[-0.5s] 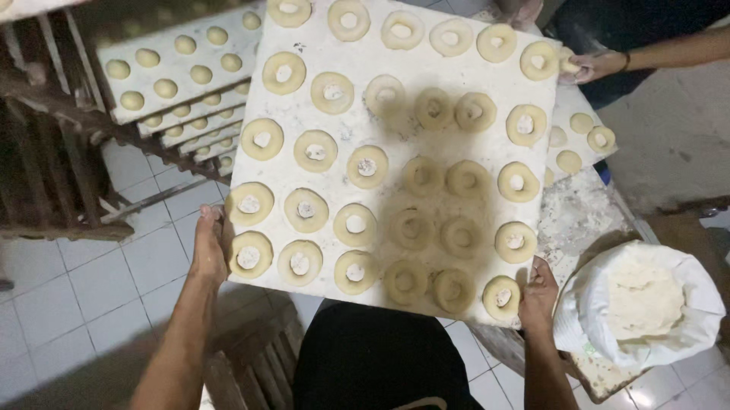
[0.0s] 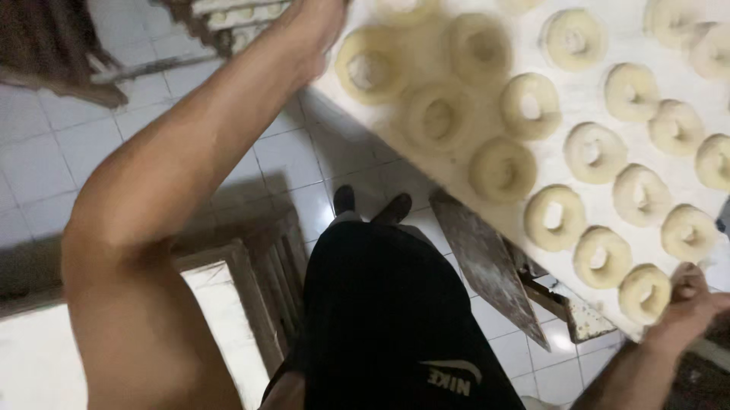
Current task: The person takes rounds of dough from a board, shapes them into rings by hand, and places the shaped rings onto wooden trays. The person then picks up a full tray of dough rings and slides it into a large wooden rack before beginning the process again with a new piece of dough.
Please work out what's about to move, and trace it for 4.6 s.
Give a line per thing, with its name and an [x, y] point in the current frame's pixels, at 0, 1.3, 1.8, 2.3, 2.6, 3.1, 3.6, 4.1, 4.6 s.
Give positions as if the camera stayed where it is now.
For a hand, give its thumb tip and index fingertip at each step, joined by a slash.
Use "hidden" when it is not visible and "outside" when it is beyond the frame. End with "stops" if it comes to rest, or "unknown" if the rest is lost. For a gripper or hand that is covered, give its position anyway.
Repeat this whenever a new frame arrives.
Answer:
floured wooden tray of dough rings: [559, 125] [383, 112] [334, 107] [274, 39] [259, 64] [253, 118] [219, 96] [189, 64] [121, 74]
left hand: outside/[336, 6] [223, 207]/[244, 199] [182, 197]/[199, 193] [121, 135]/[151, 137] [78, 128]/[122, 123] [156, 238]/[155, 222] [104, 174]/[107, 163] [61, 116]/[72, 107] [168, 160]/[185, 158]
right hand: outside/[676, 258] [552, 201]/[533, 183] [489, 163]/[481, 151] [450, 64]/[434, 62] [440, 31]/[425, 35] [383, 145]/[377, 142] [333, 91]/[326, 88] [291, 52]/[287, 51] [295, 123]/[294, 126]

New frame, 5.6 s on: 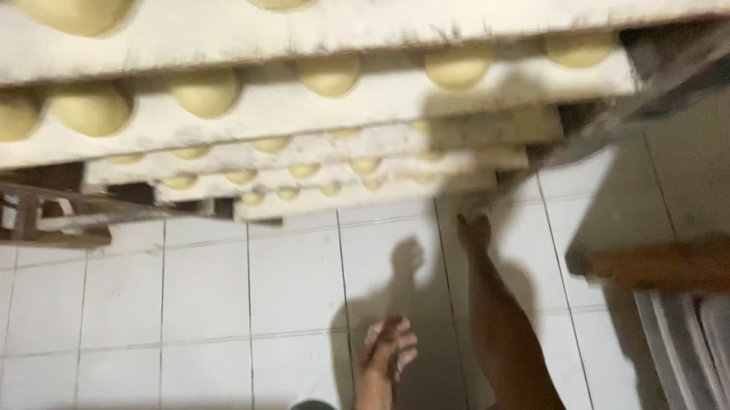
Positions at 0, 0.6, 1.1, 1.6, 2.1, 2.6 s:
round of dough: [470, 208] [450, 312] [427, 388] outside hidden hidden
left hand: [388, 326]/[397, 316] [408, 343]/[408, 345] [432, 365]/[432, 365] outside unknown
right hand: [455, 212]/[473, 209] [443, 301]/[451, 298] [430, 381]/[437, 360] outside unknown

